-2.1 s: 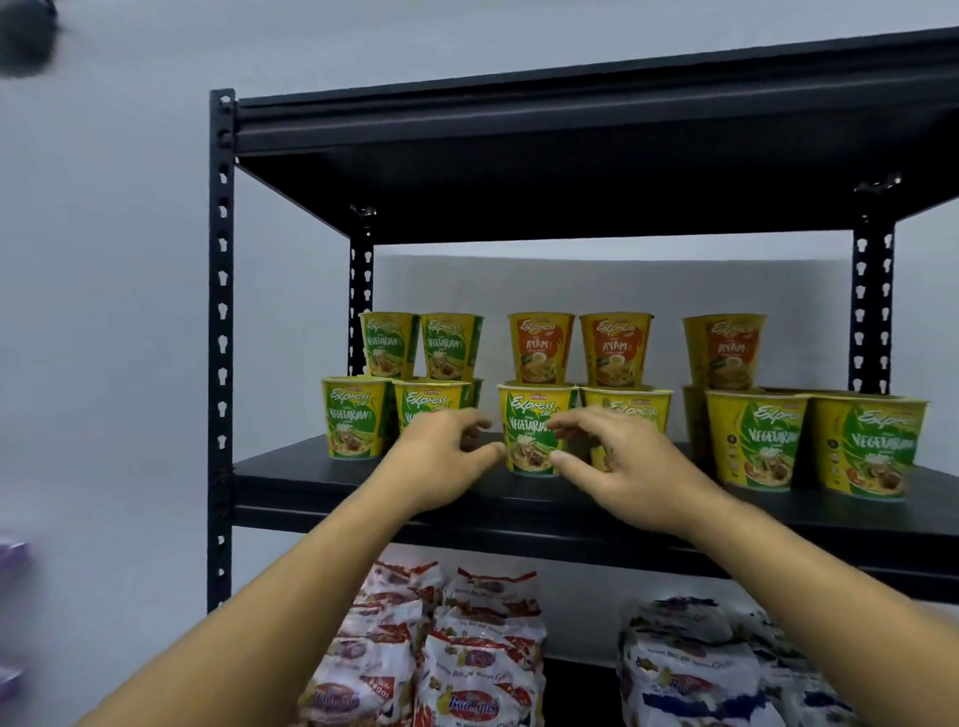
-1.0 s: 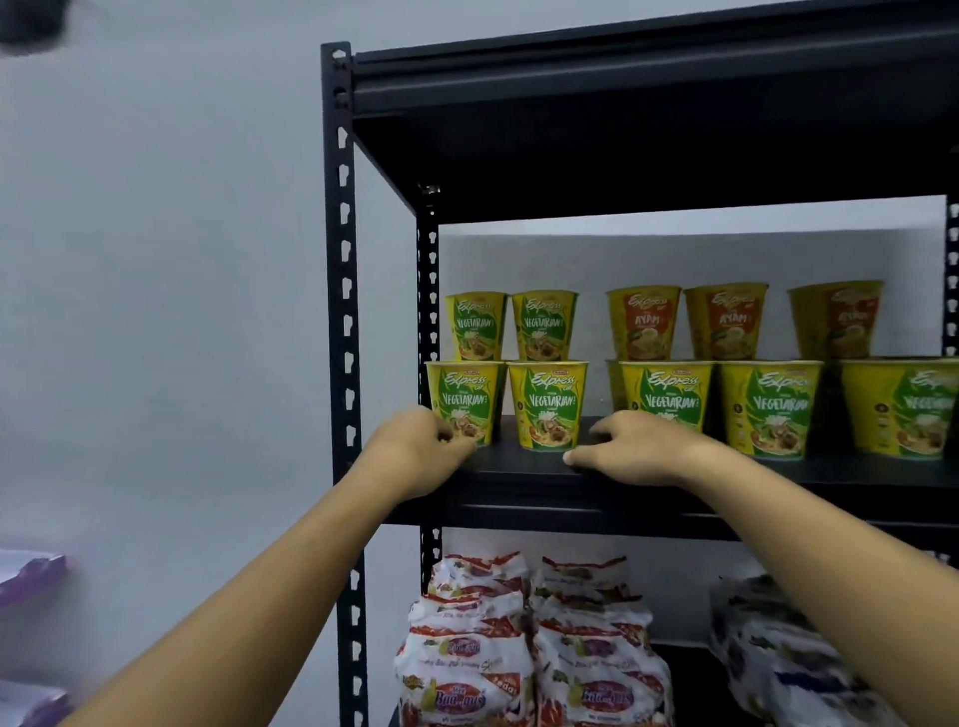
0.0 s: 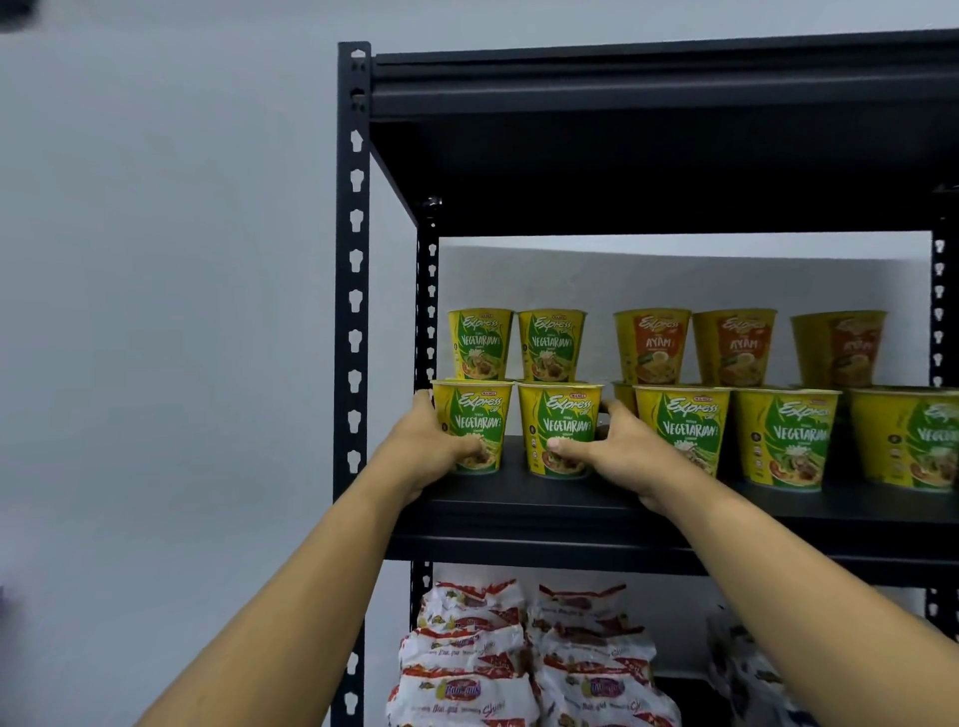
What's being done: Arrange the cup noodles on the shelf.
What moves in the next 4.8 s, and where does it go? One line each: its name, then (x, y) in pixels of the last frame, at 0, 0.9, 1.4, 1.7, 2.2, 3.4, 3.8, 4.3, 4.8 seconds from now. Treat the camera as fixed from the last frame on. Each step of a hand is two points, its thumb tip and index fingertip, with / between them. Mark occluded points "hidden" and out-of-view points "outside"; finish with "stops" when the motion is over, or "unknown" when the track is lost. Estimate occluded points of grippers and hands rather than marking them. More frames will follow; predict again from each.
left hand: (486, 451)/(455, 411) (488, 449)/(462, 410) (470, 443)/(458, 408) (473, 442)/(458, 404) (525, 440)/(517, 436) (739, 436)/(643, 392) (723, 453)/(675, 411) (716, 452)/(669, 411) (716, 453)/(664, 419)
right hand: (545, 443)/(576, 405) (548, 445)/(576, 410) (551, 448)/(575, 416) (551, 444)/(574, 428) (589, 473)/(605, 456) (806, 463)/(824, 437) (799, 460)/(808, 428) (797, 458)/(804, 434) (801, 459)/(804, 440)

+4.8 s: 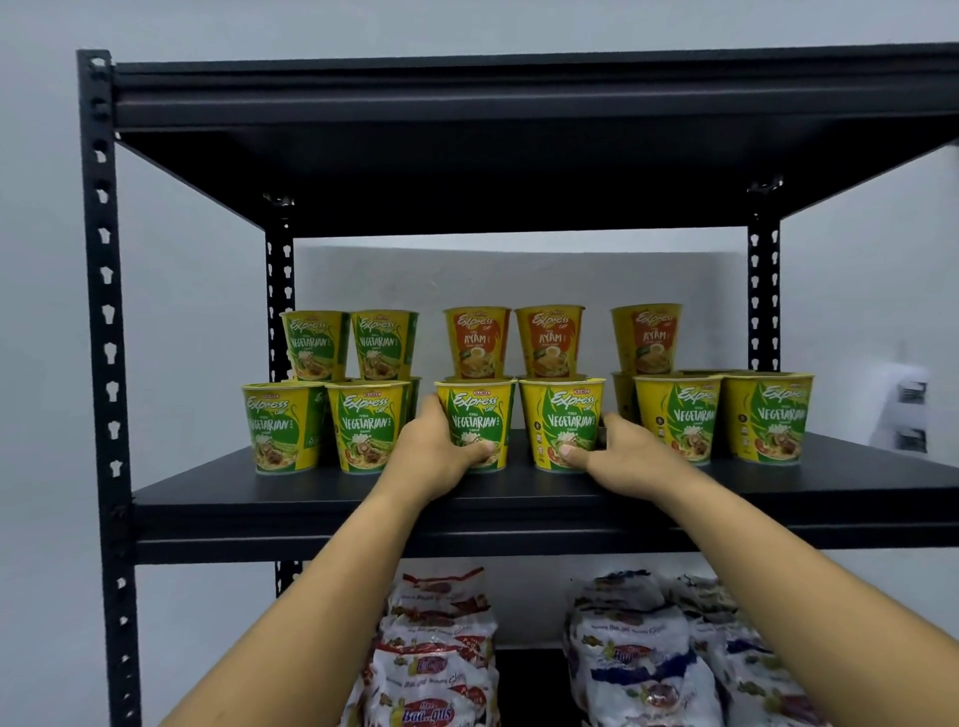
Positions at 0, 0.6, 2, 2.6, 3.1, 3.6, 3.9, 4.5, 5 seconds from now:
yellow-green vegetarian noodle cup: (562, 424) (575, 406) stops
left hand: (490, 443)/(453, 413) (511, 437)/(500, 435) (724, 432)/(643, 394) (712, 429)/(661, 398) (715, 370)/(652, 328) (685, 345)/(629, 348) (673, 365)/(622, 363) (664, 369)/(631, 367) (665, 363)/(620, 364)
right hand: (561, 444)/(579, 426) (593, 467)/(598, 461) (763, 433)/(799, 388) (768, 433)/(792, 394) (788, 340)/(795, 327) (703, 365)/(696, 355) (701, 374)/(703, 372) (709, 372)/(721, 370) (704, 377)/(708, 378)

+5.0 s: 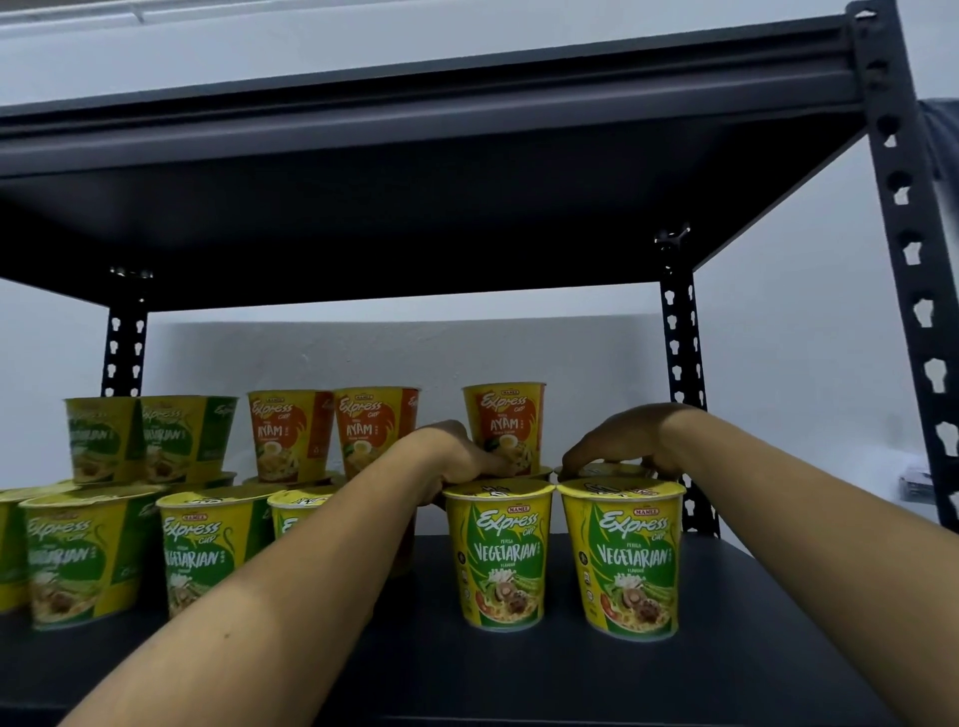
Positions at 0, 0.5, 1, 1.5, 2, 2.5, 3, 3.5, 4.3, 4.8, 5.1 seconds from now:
yellow-green vegetarian noodle cup: (623, 558) (623, 558) (623, 558) (623, 560) (617, 592) (617, 592) (628, 592) (626, 567) (623, 557) stops
left hand: (517, 460)/(476, 458) (515, 463)/(479, 462) (514, 439)/(473, 433) (538, 525)/(485, 472) (459, 604)/(449, 517) (363, 706)/(376, 664) (510, 589)/(430, 512) (528, 583)/(460, 530) (465, 630)/(439, 549) (164, 690)/(182, 688) (109, 667)/(133, 650)
right hand: (564, 481)/(580, 480) (553, 480)/(580, 477) (557, 441)/(584, 432) (587, 526)/(587, 480) (550, 571)/(540, 492) (410, 725)/(416, 648) (616, 601)/(654, 590) (612, 592)/(655, 525) (563, 613)/(576, 585) (226, 685)/(298, 708) (238, 626)/(339, 651)

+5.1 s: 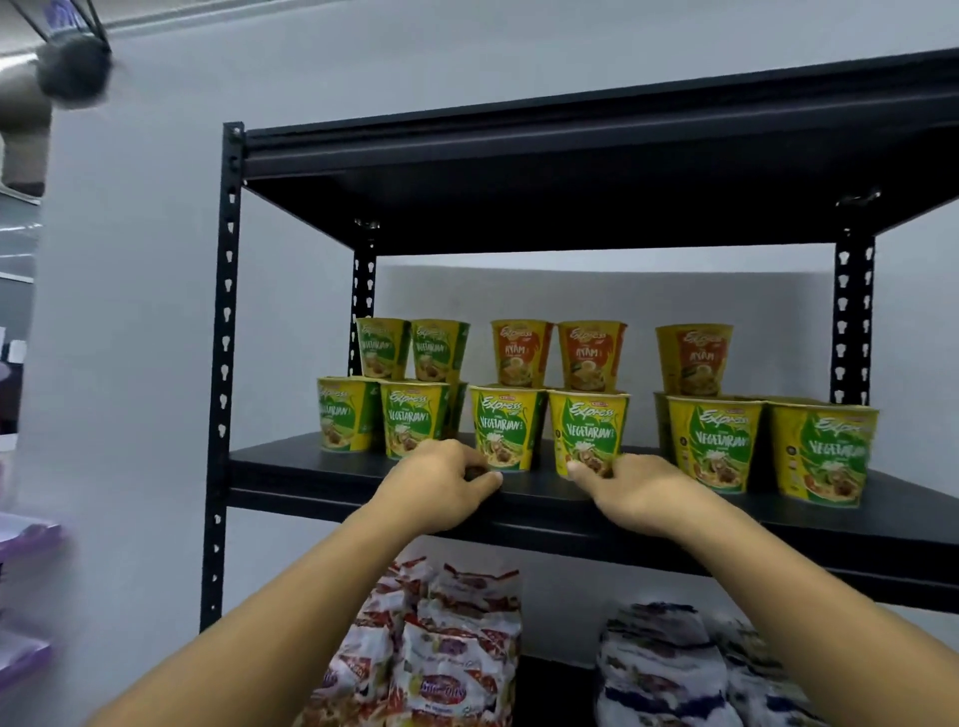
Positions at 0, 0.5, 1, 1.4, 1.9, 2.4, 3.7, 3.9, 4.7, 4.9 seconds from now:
left hand: (500, 470)/(490, 469) (522, 445)/(491, 406) (518, 443)/(486, 423) (514, 440)/(484, 435) (467, 456)/(455, 447) (361, 452)/(363, 464) (349, 431)/(326, 403) (349, 431)/(327, 408) (417, 459)/(409, 472) (469, 467)/(461, 485)
right hand: (566, 459)/(606, 490) (567, 446)/(607, 430) (574, 444)/(604, 436) (578, 448)/(622, 434) (494, 465)/(503, 462) (402, 459)/(424, 486) (386, 430)/(424, 413) (387, 429)/(423, 418) (460, 467)/(482, 471) (528, 483)/(542, 479)

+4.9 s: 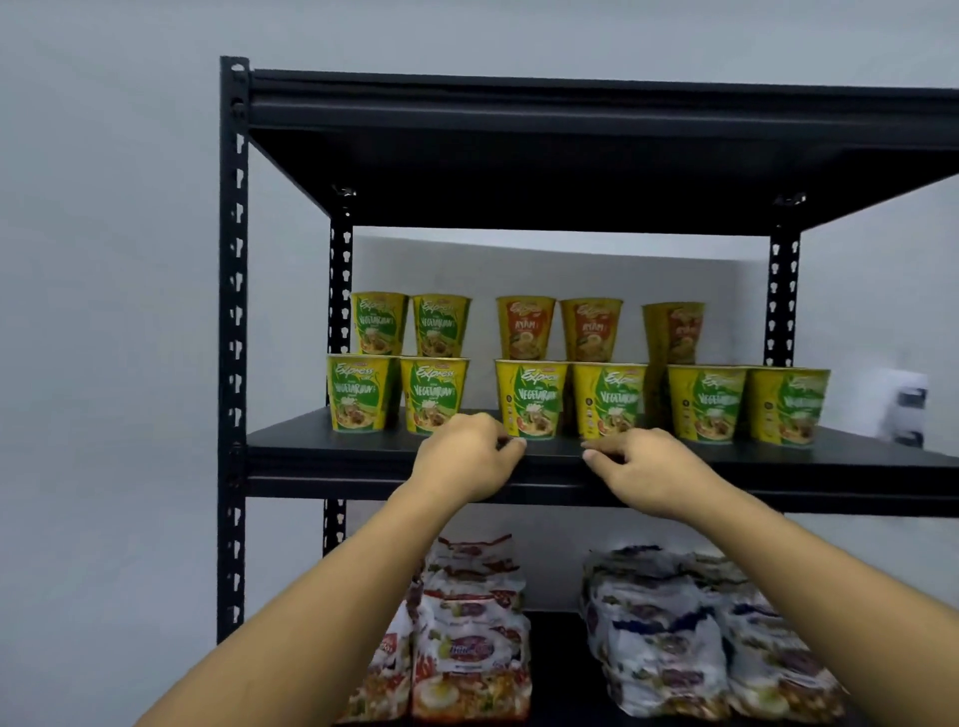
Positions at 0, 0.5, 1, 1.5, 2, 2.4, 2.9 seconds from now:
left hand: (524, 435)/(507, 454) (620, 440)/(600, 462) (619, 443)/(606, 451) (624, 445)/(606, 452) (567, 403)/(509, 378) (544, 415)/(500, 379) (547, 408)/(517, 408)
right hand: (585, 446)/(584, 442) (669, 447)/(668, 444) (671, 452)/(665, 450) (675, 460)/(665, 447) (614, 422)/(638, 437) (601, 423)/(625, 412) (614, 423)/(642, 434)

